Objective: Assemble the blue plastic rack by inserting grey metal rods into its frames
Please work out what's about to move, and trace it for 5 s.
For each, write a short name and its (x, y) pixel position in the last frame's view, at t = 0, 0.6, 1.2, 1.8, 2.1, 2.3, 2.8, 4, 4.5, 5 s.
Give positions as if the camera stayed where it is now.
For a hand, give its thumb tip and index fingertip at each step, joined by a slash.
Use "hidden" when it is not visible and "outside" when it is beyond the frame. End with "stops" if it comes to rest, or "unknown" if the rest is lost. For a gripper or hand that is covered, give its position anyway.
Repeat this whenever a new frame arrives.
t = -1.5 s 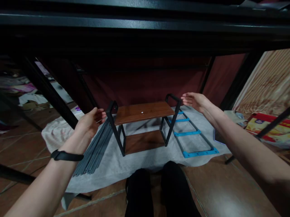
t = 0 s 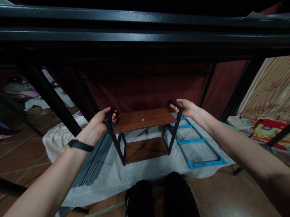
wooden shelf with black handles: (144, 131) (144, 129) (160, 129) outside outside (289, 216) (251, 202) (244, 205) stops
left hand: (112, 110)/(115, 110) (107, 106)/(112, 107) (102, 84)/(110, 90) (269, 116)/(288, 121) (274, 175)/(282, 188) (264, 199)/(261, 201) (238, 204)/(230, 196) (232, 211)/(228, 208) (226, 208)/(223, 207) (222, 210)/(217, 205)

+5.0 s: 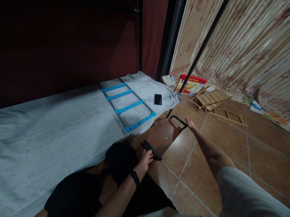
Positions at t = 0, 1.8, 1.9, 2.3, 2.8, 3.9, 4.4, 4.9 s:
blue and grey ladder frame: (125, 101) (126, 102) (124, 101) (115, 94) (103, 109) (109, 113) (108, 113) (107, 112)
left hand: (151, 151)/(149, 149) (120, 133)/(120, 132) unknown
right hand: (185, 117)/(183, 121) (148, 110)/(149, 111) unknown

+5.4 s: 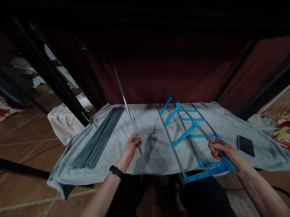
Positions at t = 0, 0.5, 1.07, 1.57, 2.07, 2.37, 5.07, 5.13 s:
blue and grey ladder frame: (180, 127) (179, 131) (174, 133) (172, 134) (172, 133) (171, 134) hidden (173, 134)
grey metal rod: (128, 110) (122, 105) (118, 88) (136, 79) (147, 76) (159, 74) (156, 77) (156, 77)
left hand: (141, 138)/(138, 136) (147, 131)/(144, 130) (149, 111)/(147, 111) (153, 108)/(152, 107) (154, 108)/(153, 107) (155, 109)/(155, 108) (112, 136)/(114, 135) (110, 139)/(112, 138)
right hand: (210, 143)/(210, 142) (204, 145)/(202, 144) (199, 150)/(197, 148) (198, 152)/(197, 150) (197, 149)/(195, 148) (197, 151)/(195, 149) unknown

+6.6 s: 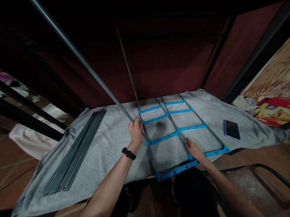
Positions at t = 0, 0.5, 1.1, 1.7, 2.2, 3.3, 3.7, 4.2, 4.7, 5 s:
grey metal rod: (99, 80) (108, 73) (118, 75) (127, 77) (123, 81) (135, 71) (125, 73) (134, 68) (137, 76) (137, 76)
left hand: (139, 117)/(138, 127) (144, 117)/(142, 128) (147, 117)/(144, 126) (151, 119)/(147, 129) (151, 124)/(147, 134) (154, 123)/(150, 133) (149, 119)/(148, 130) (152, 121)/(150, 131) (119, 137)/(119, 133) (93, 157)/(94, 152)

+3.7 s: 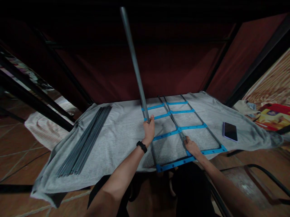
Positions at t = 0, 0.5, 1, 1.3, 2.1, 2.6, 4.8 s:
grey metal rod: (138, 74) (146, 71) (148, 77) stops
grey metal rod: hidden hidden hidden hidden (97, 136) (100, 119) (117, 63)
left hand: (153, 116)/(152, 125) (156, 117)/(154, 127) (125, 130)/(125, 127) (101, 147)/(101, 143) (96, 142)/(95, 141) (109, 122)/(107, 128) (143, 101)/(143, 108)

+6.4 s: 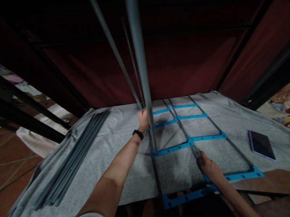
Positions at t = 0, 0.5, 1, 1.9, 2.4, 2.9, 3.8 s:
grey metal rod: (121, 62) (116, 64) (126, 63) (144, 58) (139, 57) (134, 56) (127, 78)
right hand: (199, 158)/(199, 153) (199, 158)/(199, 153) (199, 157)/(199, 152) (199, 159)/(198, 154) (199, 159)/(199, 153) (198, 158)/(197, 152) (198, 157)/(193, 153)

